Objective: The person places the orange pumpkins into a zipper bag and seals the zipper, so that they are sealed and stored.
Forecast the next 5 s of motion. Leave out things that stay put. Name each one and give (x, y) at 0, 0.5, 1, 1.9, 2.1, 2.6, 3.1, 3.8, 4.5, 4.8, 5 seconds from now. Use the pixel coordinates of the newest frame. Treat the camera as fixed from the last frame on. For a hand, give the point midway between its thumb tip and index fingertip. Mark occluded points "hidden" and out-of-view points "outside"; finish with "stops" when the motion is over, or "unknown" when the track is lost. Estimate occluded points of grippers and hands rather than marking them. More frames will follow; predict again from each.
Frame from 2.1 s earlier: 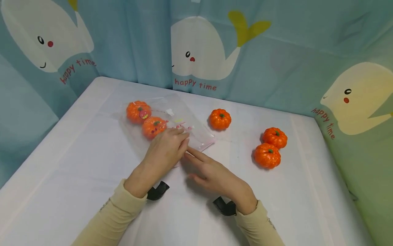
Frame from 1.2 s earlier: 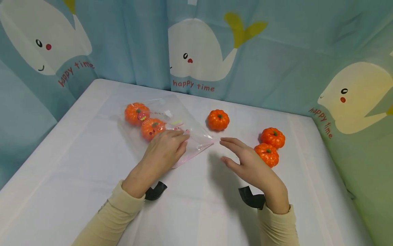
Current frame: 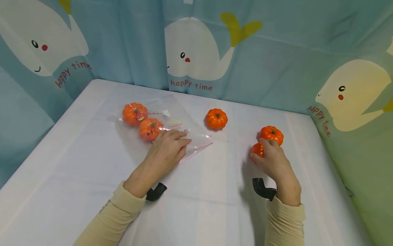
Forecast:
small orange pumpkin: (262, 153) (257, 153) (256, 151) (233, 150) (225, 148) (205, 151) (201, 146) (194, 148) (194, 139) stops
left hand: (188, 144) (189, 144) (190, 137) (190, 132) (190, 133) stops
right hand: (256, 148) (259, 150) (256, 149) (234, 149) (225, 148) (206, 152) (200, 148) (196, 152) (196, 150) (199, 153) (197, 156)

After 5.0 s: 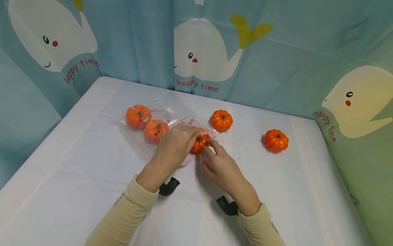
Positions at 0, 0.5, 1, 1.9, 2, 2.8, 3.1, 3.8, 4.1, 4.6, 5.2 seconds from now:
small orange pumpkin: (199, 141) (197, 137) (194, 133) stops
small orange pumpkin: (276, 141) (276, 141) (276, 141) (275, 140) (275, 140) (270, 139) (269, 138) (266, 143) (255, 145) (247, 150) (245, 147)
right hand: (202, 156) (201, 155) (213, 159) (275, 138) (277, 137) (268, 144) (269, 145) (275, 145) (267, 144) (250, 145) (242, 147)

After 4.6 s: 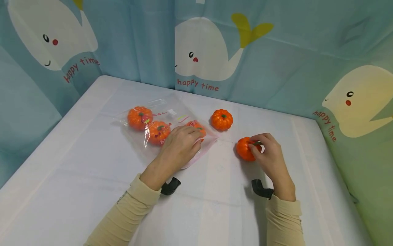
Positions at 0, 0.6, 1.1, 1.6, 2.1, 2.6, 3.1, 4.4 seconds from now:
small orange pumpkin: (195, 132) (195, 132) (195, 132) (195, 132) (195, 132) (195, 132) (195, 132) (185, 123)
small orange pumpkin: (248, 149) (246, 147) (237, 147) (218, 150) (210, 150) (208, 150) (204, 151) (202, 142)
right hand: (250, 144) (242, 147) (235, 146) (217, 152) (209, 154) (209, 154) (208, 155) (199, 159)

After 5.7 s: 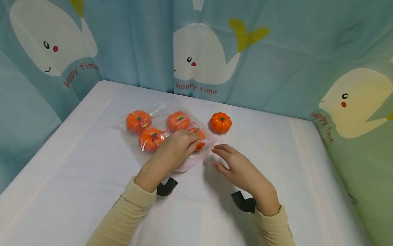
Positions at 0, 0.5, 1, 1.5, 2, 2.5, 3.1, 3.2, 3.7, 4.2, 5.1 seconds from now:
small orange pumpkin: (220, 123) (220, 123) (218, 123) (219, 123) (219, 122) (222, 124) (233, 136) (234, 138) (231, 143) (224, 148) (209, 155)
left hand: (196, 146) (193, 146) (193, 149) (195, 150) (194, 151) (193, 149) (192, 149) (192, 149) (197, 141) (201, 143) (200, 136)
right hand: (212, 158) (223, 132) (218, 125) (218, 126) (217, 124) (222, 124) (235, 137) (236, 139) (233, 145) (226, 151) (210, 158)

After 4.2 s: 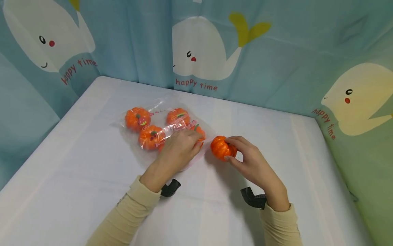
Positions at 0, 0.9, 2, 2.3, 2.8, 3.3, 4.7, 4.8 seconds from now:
small orange pumpkin: (178, 119) (178, 119) (176, 117) (172, 115) (166, 112) (166, 112) (160, 107) (161, 108)
small orange pumpkin: (195, 136) (195, 136) (192, 132) (188, 128) (183, 125) (182, 126) (176, 121) (176, 121)
small orange pumpkin: (223, 148) (208, 155) (205, 151) (203, 149) (199, 147) (199, 146) (196, 135) (196, 135)
right hand: (226, 150) (209, 157) (206, 155) (201, 155) (199, 155) (201, 163) (199, 156) (199, 157)

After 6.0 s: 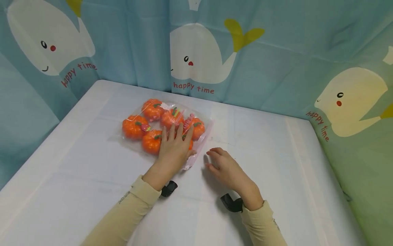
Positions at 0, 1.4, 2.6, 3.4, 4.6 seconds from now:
clear zipper bag: (166, 131) (166, 132) (165, 130) (166, 131) (173, 137)
small orange pumpkin: (154, 110) (152, 112) (151, 111) (152, 112) (159, 119)
small orange pumpkin: (173, 120) (174, 119) (172, 117) (173, 119) (180, 126)
small orange pumpkin: (194, 128) (196, 125) (195, 122) (196, 123) (204, 130)
small orange pumpkin: (135, 128) (137, 131) (137, 130) (138, 133) (144, 140)
small orange pumpkin: (154, 142) (160, 143) (160, 140) (161, 141) (168, 149)
small orange pumpkin: (183, 144) (185, 142) (185, 140) (186, 140) (194, 147)
left hand: (194, 140) (183, 168) (190, 161) (191, 165) (203, 176)
right hand: (207, 160) (197, 166) (194, 165) (197, 163) (207, 155)

